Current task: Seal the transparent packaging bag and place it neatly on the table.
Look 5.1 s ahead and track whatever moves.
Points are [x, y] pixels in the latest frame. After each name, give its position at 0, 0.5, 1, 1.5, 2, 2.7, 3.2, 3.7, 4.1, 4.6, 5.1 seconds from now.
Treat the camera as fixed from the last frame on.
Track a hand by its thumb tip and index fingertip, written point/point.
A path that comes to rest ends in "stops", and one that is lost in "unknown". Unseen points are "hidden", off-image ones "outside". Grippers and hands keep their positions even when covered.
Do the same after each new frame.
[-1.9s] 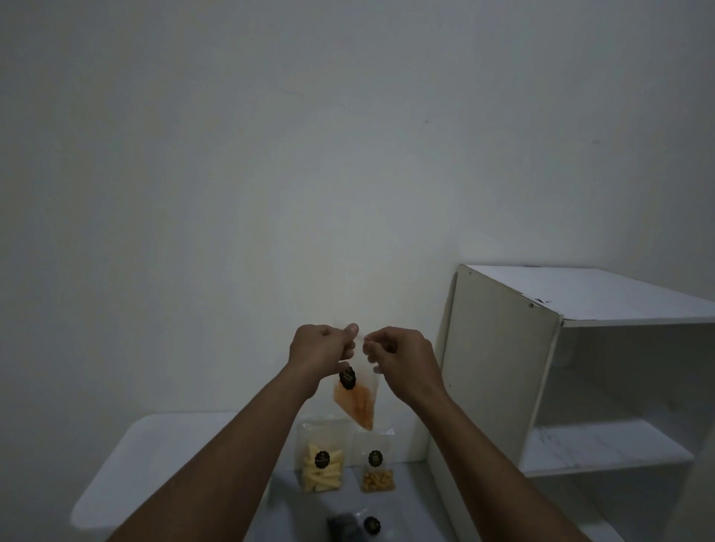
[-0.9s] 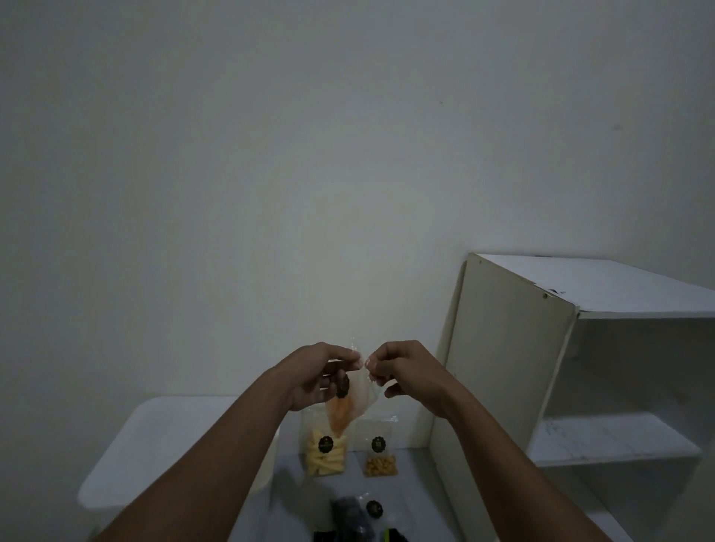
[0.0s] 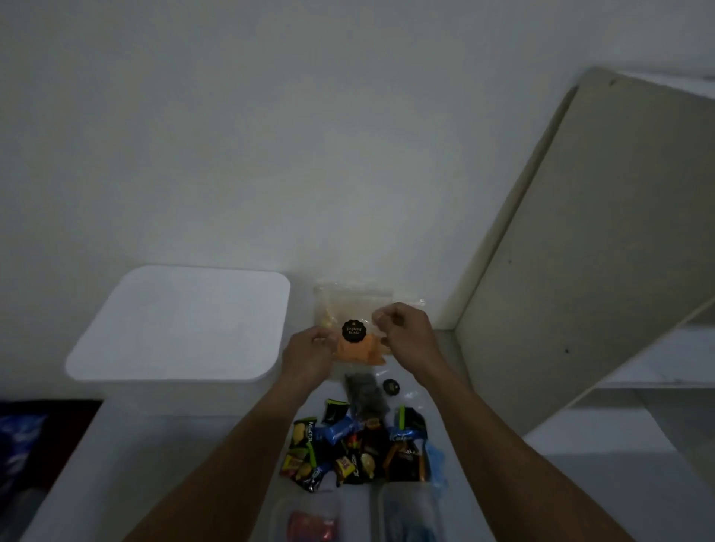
clear bag of orange snacks: [356, 333] [340, 345] stops
clear bag of dark snacks: [378, 392] [378, 392] [378, 392] [398, 386] [399, 367] [424, 312] [438, 287] [426, 286] [427, 259] [430, 244] [430, 250]
left hand: [337, 333]/[341, 340] [323, 344]/[325, 350] [334, 347]/[327, 344] [383, 382]/[381, 364] [375, 359]/[377, 357] [406, 227]/[404, 224] [419, 167]/[420, 174] [416, 160]/[411, 169] [419, 130]/[412, 142] [428, 95]/[419, 117] [412, 86]/[375, 113]
right hand: [378, 315]/[373, 319] [359, 331]/[361, 328] [384, 344]/[382, 335] [419, 397]/[428, 381] [417, 360]/[421, 359] [450, 231]/[446, 229] [466, 184]/[466, 189] [475, 173]/[477, 176] [484, 141]/[477, 154] [509, 135]/[518, 135] [498, 138]/[492, 151]

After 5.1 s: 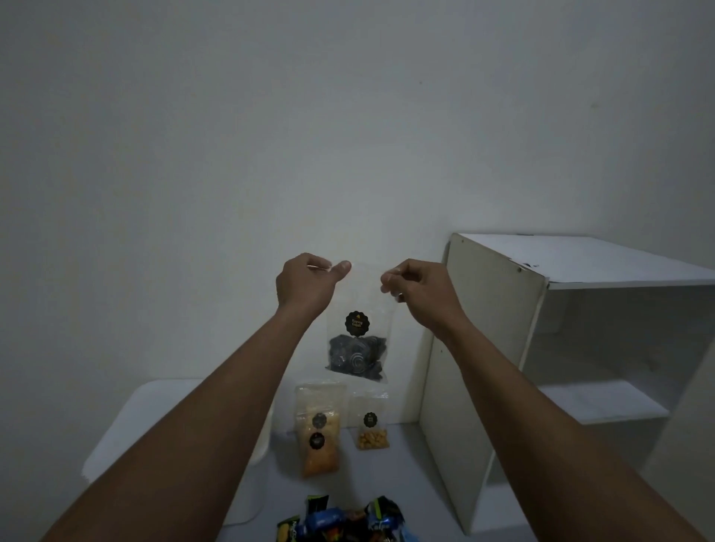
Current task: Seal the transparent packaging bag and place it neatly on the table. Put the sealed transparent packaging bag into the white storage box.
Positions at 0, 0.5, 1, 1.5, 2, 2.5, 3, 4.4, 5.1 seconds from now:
clear bag of dark snacks: [357, 329] [349, 340] [362, 356] [336, 378] [368, 420] [374, 441] stops
white storage box lid: [156, 419] [156, 419] [156, 419] [156, 419] [156, 419] [156, 419] [156, 419] [202, 426] [203, 419]
left hand: [347, 260]/[332, 270] [342, 285]/[345, 288] [348, 321]/[353, 319] [349, 331]/[354, 334] [349, 414]/[352, 411] [358, 439]/[365, 436] [362, 441]/[356, 434] [137, 433]/[116, 417] [137, 437]/[108, 430]
right hand: [387, 279]/[386, 284] [360, 293]/[365, 301] [365, 319]/[358, 327] [354, 367]/[360, 357] [387, 403]/[379, 406] [388, 422]/[391, 416] [392, 425]/[394, 416] [236, 416]/[265, 418] [241, 421]/[265, 407]

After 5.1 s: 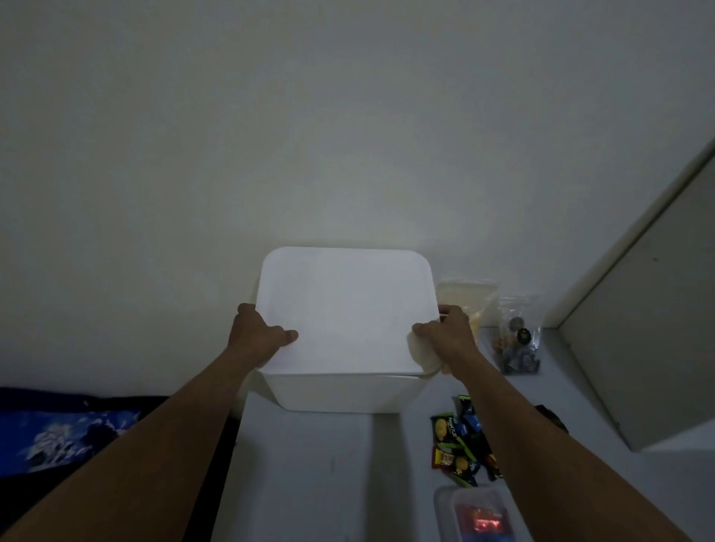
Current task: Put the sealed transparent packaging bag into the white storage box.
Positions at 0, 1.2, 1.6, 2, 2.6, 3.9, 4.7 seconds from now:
white storage box lid: [346, 312] [320, 457] outside outside outside [345, 469] [345, 469]
left hand: [299, 332]/[259, 317] [223, 534]/[202, 463] outside/[204, 541] outside/[225, 539] outside/[227, 529] [510, 339]/[490, 324] [462, 336]/[455, 323]
right hand: [416, 326]/[433, 310] [437, 513]/[447, 455] outside/[426, 535] outside outside [561, 342]/[568, 337] [539, 330]/[550, 308]

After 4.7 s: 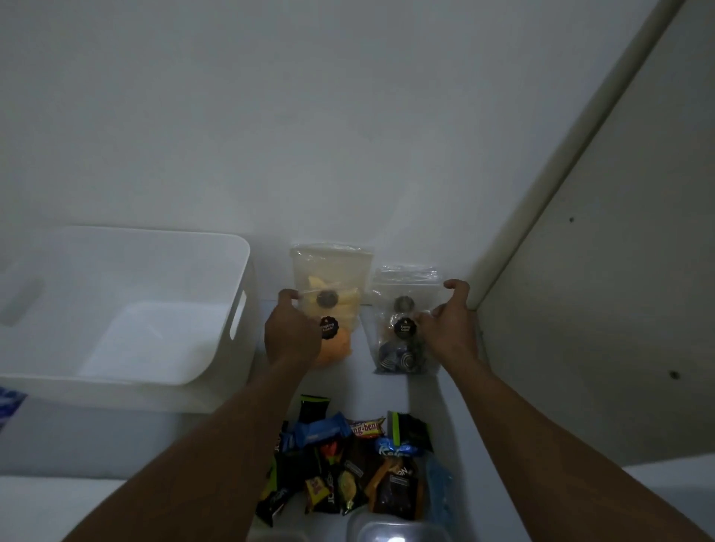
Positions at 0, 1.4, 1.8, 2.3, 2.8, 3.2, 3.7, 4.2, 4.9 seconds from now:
clear bag of orange snacks: [330, 332] [58, 217] [41, 267] [104, 310] [197, 317] [209, 326] stops
clear bag of dark snacks: [402, 333] [199, 220] [147, 263] [197, 303] [210, 285] stops
small clear bag of nuts: [404, 302] [404, 302] [404, 302] [404, 302] [404, 302] [404, 302] [404, 302] [404, 302] [394, 312]
left hand: [313, 319]/[306, 302] outside/[4, 142] outside [67, 268]/[74, 269] [171, 286]/[183, 283] [171, 281]/[178, 273] [205, 247]/[204, 240] [304, 263]/[299, 240] [299, 273]/[301, 264]
right hand: [423, 315]/[442, 286] [176, 109]/[172, 119] [135, 203]/[126, 207] [194, 264]/[194, 257] [228, 283]/[243, 238] [227, 290]/[246, 243] [252, 265]/[281, 249] [397, 278]/[406, 253] [424, 293]/[424, 273]

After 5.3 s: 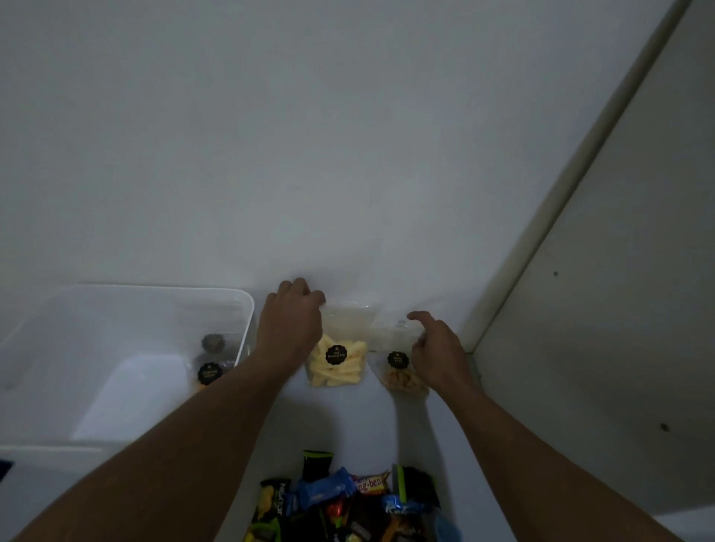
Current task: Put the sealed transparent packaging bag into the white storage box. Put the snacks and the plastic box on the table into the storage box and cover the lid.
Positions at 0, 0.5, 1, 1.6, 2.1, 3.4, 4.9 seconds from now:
clear bag of yellow sticks: [337, 350] [310, 318] [109, 299] [49, 351] [41, 365] [183, 409] [187, 403]
small clear bag of nuts: [399, 362] [387, 340] [222, 307] [160, 399] [182, 402] hidden hidden
left hand: [305, 315]/[314, 307] [267, 261]/[293, 252] [24, 203]/[62, 201] outside/[5, 290] outside/[5, 305] [157, 350]/[168, 345] outside
right hand: [424, 342]/[409, 316] [417, 305]/[400, 292] [241, 246]/[235, 239] [154, 374]/[160, 354] [181, 364]/[192, 339] [212, 342]/[243, 320] outside

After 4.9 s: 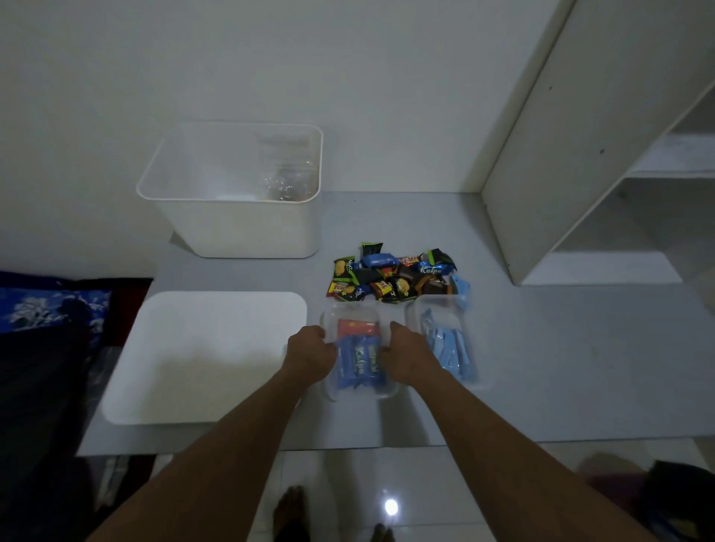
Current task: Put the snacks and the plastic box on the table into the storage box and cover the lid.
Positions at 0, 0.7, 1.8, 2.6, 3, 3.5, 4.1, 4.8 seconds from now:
plastic box with blue and red packets: [359, 352] [435, 314] [434, 274] [205, 104] [200, 145] [219, 184] [226, 197] [226, 197]
plastic box with light blue packets: [446, 342] [446, 342] [419, 325] [241, 177] [235, 212] [240, 246] hidden hidden
left hand: [332, 341]/[324, 338] [413, 317]/[409, 296] [411, 271]/[398, 227] [168, 92]/[163, 65] [163, 140]/[175, 118] [197, 163]/[196, 152] [212, 153]/[207, 150] [343, 193]/[341, 191]
right hand: [386, 348]/[388, 341] [468, 319]/[470, 287] [468, 284]/[471, 242] [219, 96]/[234, 67] [210, 141]/[228, 118] [227, 184]/[242, 164] [229, 160]/[243, 152] [385, 205]/[398, 196]

